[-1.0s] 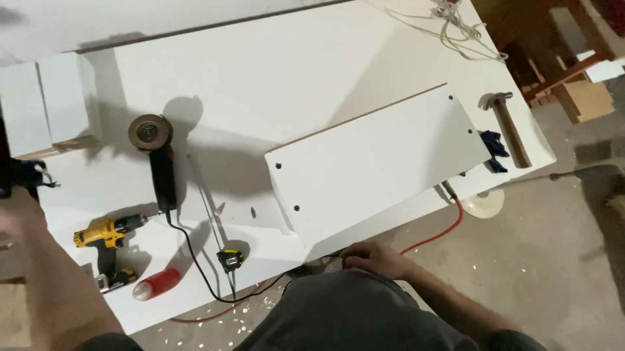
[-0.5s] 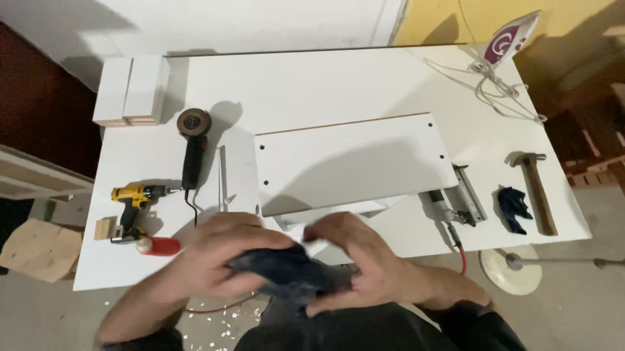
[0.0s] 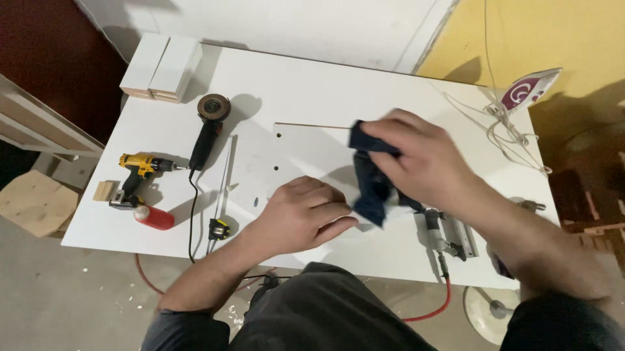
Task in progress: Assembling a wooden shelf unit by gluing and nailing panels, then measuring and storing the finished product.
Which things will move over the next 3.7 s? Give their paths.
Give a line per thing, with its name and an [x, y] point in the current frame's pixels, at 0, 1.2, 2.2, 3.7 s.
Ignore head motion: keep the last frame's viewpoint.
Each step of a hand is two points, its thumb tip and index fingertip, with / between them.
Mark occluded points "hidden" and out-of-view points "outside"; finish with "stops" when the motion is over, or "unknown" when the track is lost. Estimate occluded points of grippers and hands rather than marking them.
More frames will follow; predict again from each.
dark navy wiping cloth: [372, 174] [504, 171] [233, 275] [120, 218]
white wooden shelf unit: [337, 171] [337, 171] [337, 171] [358, 166]
left hand: [354, 219]/[346, 213] [346, 220]/[345, 205] [234, 276]/[231, 265] [283, 206]/[282, 209]
right hand: [367, 154]/[362, 130] [518, 155]/[514, 151] [247, 317]/[230, 292] [386, 194]/[399, 186]

